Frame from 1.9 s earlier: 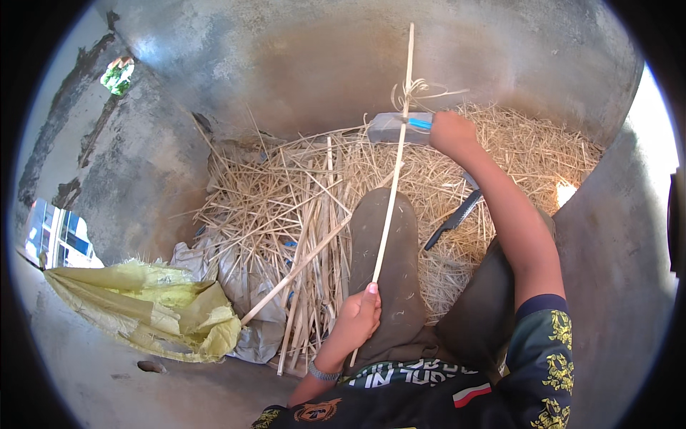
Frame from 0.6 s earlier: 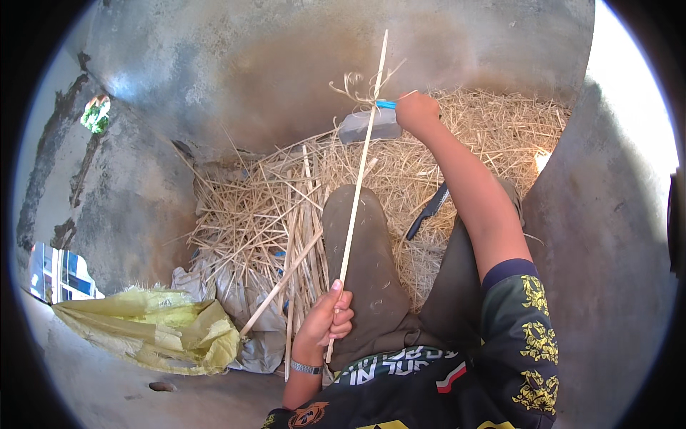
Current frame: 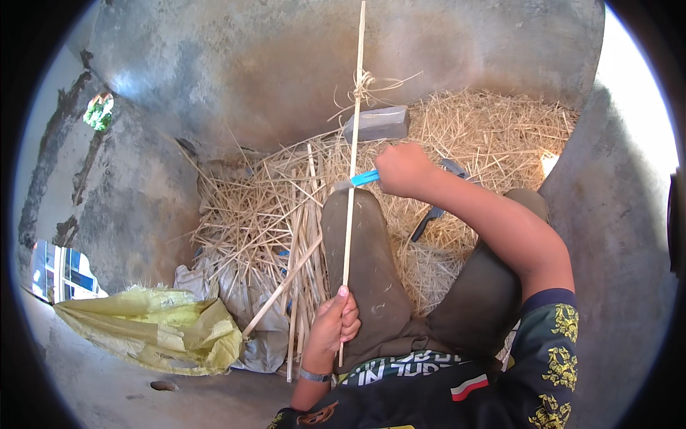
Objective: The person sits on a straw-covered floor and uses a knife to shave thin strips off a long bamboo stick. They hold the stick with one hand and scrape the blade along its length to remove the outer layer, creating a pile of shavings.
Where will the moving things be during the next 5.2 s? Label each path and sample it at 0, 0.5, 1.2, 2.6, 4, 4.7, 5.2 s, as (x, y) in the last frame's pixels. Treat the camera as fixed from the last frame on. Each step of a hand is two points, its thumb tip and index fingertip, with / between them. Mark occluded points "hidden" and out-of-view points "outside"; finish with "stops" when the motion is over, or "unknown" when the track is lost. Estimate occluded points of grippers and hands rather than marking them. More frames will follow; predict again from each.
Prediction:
long bamboo stick: (353, 182) (351, 194) (340, 193) (354, 199) (285, 235) (186, 230) (201, 217)
blue utility knife: (364, 178) (380, 115) (351, 184) (362, 155) (431, 240) (444, 243) (444, 243)
left hand: (340, 287)/(344, 312) (352, 290)/(356, 317) (348, 289)/(355, 316) (353, 291)/(357, 320) (255, 271)/(279, 281) (109, 244)/(157, 236) (124, 215)/(162, 217)
right hand: (392, 177)/(393, 175) (400, 123)/(400, 122) (378, 181)/(381, 180) (391, 155)/(393, 157) (442, 237)/(438, 226) (408, 200)/(418, 169) (391, 183)/(400, 152)

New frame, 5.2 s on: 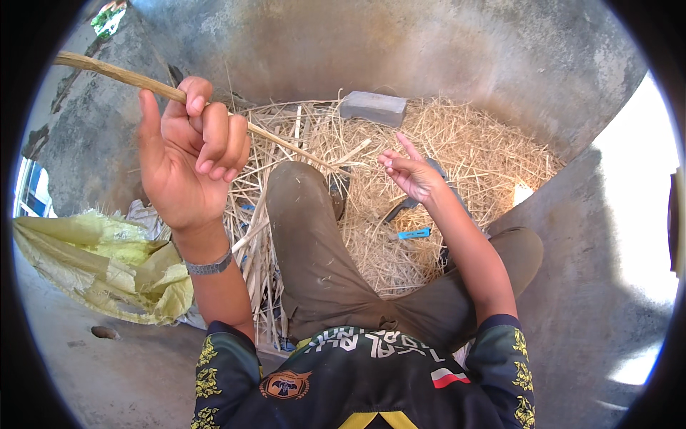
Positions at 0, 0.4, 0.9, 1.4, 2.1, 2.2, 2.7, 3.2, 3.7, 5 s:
long bamboo stick: (241, 123) (252, 123) (266, 123) (250, 105) (296, 62) (302, 59) (312, 46) (341, 70) (360, 82) (340, 88)
wooden-handled machete: (454, 193) (454, 193) (454, 193) (454, 193) (454, 193) (454, 193) (453, 200) (465, 189) (490, 116) (396, 165)
right hand: (389, 163)/(400, 138) (399, 152)/(404, 117) (406, 144)/(394, 118) (411, 135)/(397, 126) (391, 204)/(396, 216) (412, 193)/(416, 206) (459, 231)/(468, 231) (470, 198)/(481, 205) (444, 168)/(446, 184) (389, 210)/(394, 219)

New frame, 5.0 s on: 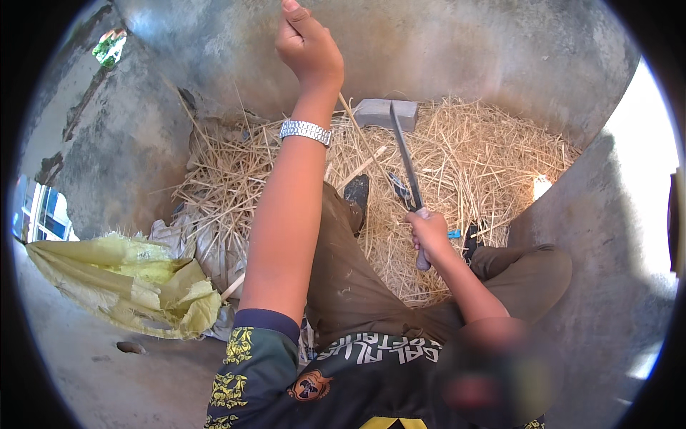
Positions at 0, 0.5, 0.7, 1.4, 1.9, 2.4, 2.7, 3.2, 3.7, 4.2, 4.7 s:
long bamboo stick: (343, 102) (362, 102) (370, 101) (358, 84) (356, 90) (353, 89) (343, 91) (332, 92) (313, 100) (320, 92) (353, 87)
wooden-handled machete: (409, 172) (413, 212) (429, 173) (435, 141) (417, 154) (414, 205) (432, 161) (431, 159) (431, 168) (441, 176) (441, 176)
left hand: (288, 2)/(313, 29) outside/(340, 19) outside/(347, 20) outside/(331, 23) outside/(323, 27) outside/(314, 32) outside/(308, 30) (269, 9)/(294, 42) (239, 31)/(269, 63) (250, 22)/(278, 49) outside/(311, 41)
right hand: (408, 217)/(413, 226) (406, 238)/(410, 244) (416, 215)/(419, 223) (415, 208)/(418, 221) (418, 212)/(421, 224) (411, 235)/(416, 245) (409, 219)/(412, 231) (434, 199)/(438, 204) (435, 190)/(442, 175) (456, 179)/(462, 158) (466, 180)/(474, 172)

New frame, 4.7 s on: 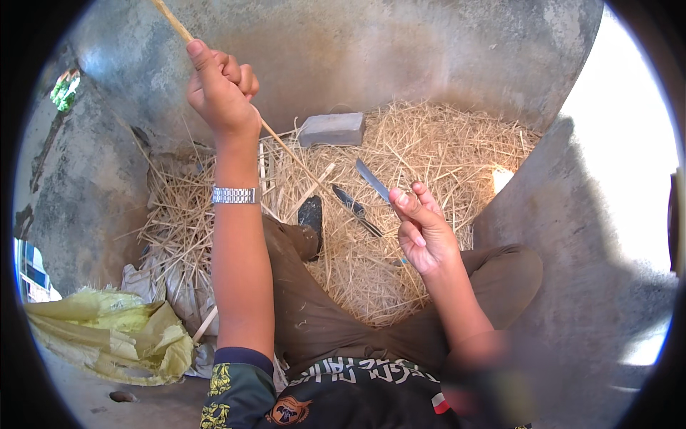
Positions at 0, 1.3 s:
long bamboo stick: (263, 123) (247, 150)
left hand: (188, 43)/(216, 82) (152, 100)/(202, 125)
right hand: (404, 197)/(414, 185) (407, 194)/(430, 200)

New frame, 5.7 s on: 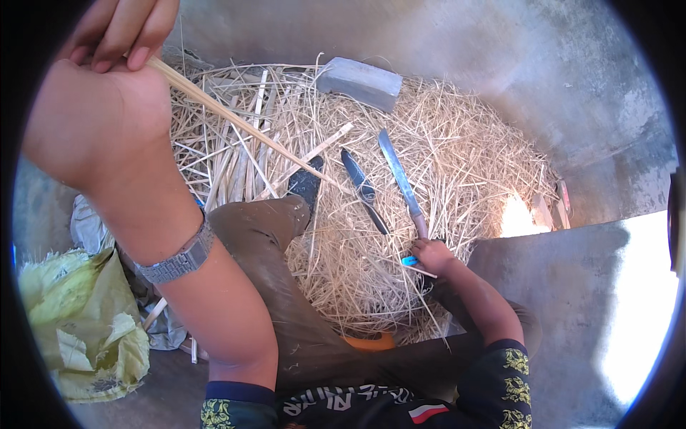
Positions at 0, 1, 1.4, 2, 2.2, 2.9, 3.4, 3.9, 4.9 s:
long bamboo stick: (225, 113) outside hidden hidden hidden hidden hidden hidden hidden
blue utility knife: (409, 261) (420, 229) (368, 278) outside (333, 371) (357, 343) (350, 312) (313, 352) (299, 391)
right hand: (419, 266)/(417, 254) (436, 241)/(399, 261) (389, 300)/(366, 311) outside (356, 402)/(331, 396) (366, 374)/(341, 383) (357, 335)/(337, 359) (341, 386)/(314, 386) (340, 423)/(315, 405)

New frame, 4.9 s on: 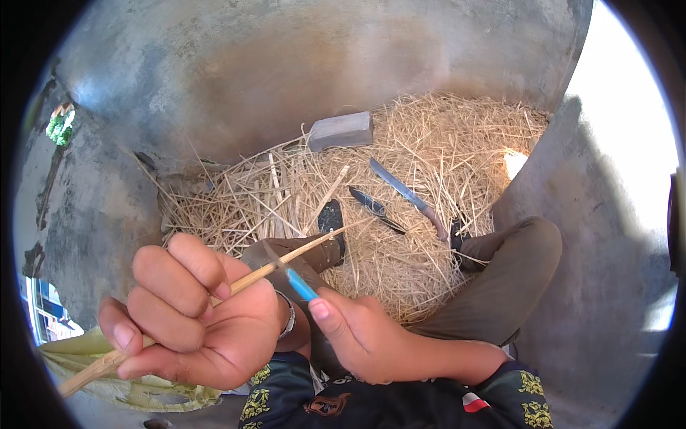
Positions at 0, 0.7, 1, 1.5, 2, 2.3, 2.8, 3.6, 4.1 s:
long bamboo stick: (247, 281) (239, 271) (247, 272) (239, 265) (266, 259) (288, 265) (300, 262) (280, 250) (274, 259)
blue utility knife: (300, 285) (332, 252) (302, 273) (316, 246) (334, 234) (319, 263) (326, 268) (345, 242) (328, 261)
left hand: (128, 379)/(134, 341) (116, 359)/(127, 324) (115, 358)/(126, 325) (106, 334)/(122, 306) (112, 346)/(148, 332) (113, 359)/(147, 338) (107, 354)/(126, 334) (96, 296)/(114, 263) (104, 325)/(118, 293)
right hand: (322, 296)/(326, 318) (341, 258)/(345, 291) (323, 280)/(328, 309) (327, 255)/(332, 280) (344, 243)/(348, 272) (336, 268)/(343, 295) (343, 276)/(343, 302) (353, 244)/(362, 280) (344, 272)/(343, 295)

